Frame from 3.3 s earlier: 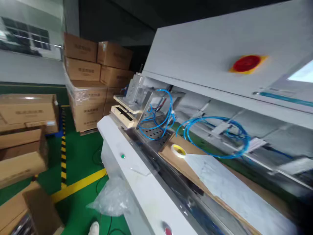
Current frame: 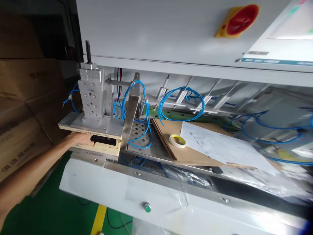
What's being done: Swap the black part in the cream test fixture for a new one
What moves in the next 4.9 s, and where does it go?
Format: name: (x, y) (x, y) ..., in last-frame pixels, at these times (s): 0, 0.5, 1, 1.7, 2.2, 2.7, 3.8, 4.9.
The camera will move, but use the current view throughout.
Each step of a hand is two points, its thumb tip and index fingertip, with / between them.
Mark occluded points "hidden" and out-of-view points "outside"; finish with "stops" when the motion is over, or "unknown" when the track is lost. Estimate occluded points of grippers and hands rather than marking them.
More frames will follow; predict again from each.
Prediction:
black plastic switch panel: (103, 140) hidden hidden (159, 194) (160, 198) (159, 196) (150, 189) (153, 191)

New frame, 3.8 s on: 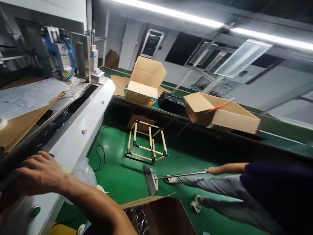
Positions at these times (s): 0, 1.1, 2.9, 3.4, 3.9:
black plastic switch panel: (17, 183) (33, 172) (139, 151) (148, 139) hidden
clear plastic bag: hidden hidden (140, 148) (150, 138) hidden
right hand: (19, 182)/(20, 171) (29, 171)/(35, 163) (148, 150)/(130, 147) (146, 136)/(144, 140) unknown

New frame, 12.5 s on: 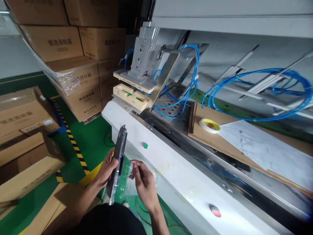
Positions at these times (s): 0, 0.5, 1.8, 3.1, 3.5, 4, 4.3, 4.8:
black plastic switch panel: hidden (115, 171) (156, 144) (164, 143) (168, 140) (150, 123) (135, 126) (131, 101)
clear plastic bag: (122, 181) (133, 177) (163, 171) (171, 173) (181, 168) (183, 153) stops
right hand: (134, 162)/(129, 161) (146, 173)/(137, 174) (197, 178)/(182, 178) (174, 172)/(171, 179) (173, 160)/(196, 165) (173, 155)/(196, 161) (146, 132)/(143, 124) (139, 108)/(142, 100)

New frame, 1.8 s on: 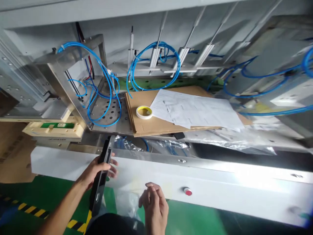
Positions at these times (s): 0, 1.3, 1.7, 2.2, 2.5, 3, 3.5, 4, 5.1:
black plastic switch panel: (101, 176) (113, 158) (113, 155) (73, 165) (66, 172) (49, 137) (59, 118) (60, 119) (54, 123)
clear plastic bag: (130, 186) (139, 171) (143, 162) (138, 144) stops
left hand: (111, 165)/(113, 155) (119, 160)/(121, 154) (119, 157)/(121, 150) (79, 158)/(92, 163) unknown
right hand: (151, 183)/(144, 185) (136, 184)/(140, 185) (130, 170)/(147, 159) (126, 167)/(143, 159) (84, 170)/(75, 161) (64, 140)/(62, 128) (68, 119)/(74, 118) (69, 120)/(74, 117) (119, 163)/(121, 154)

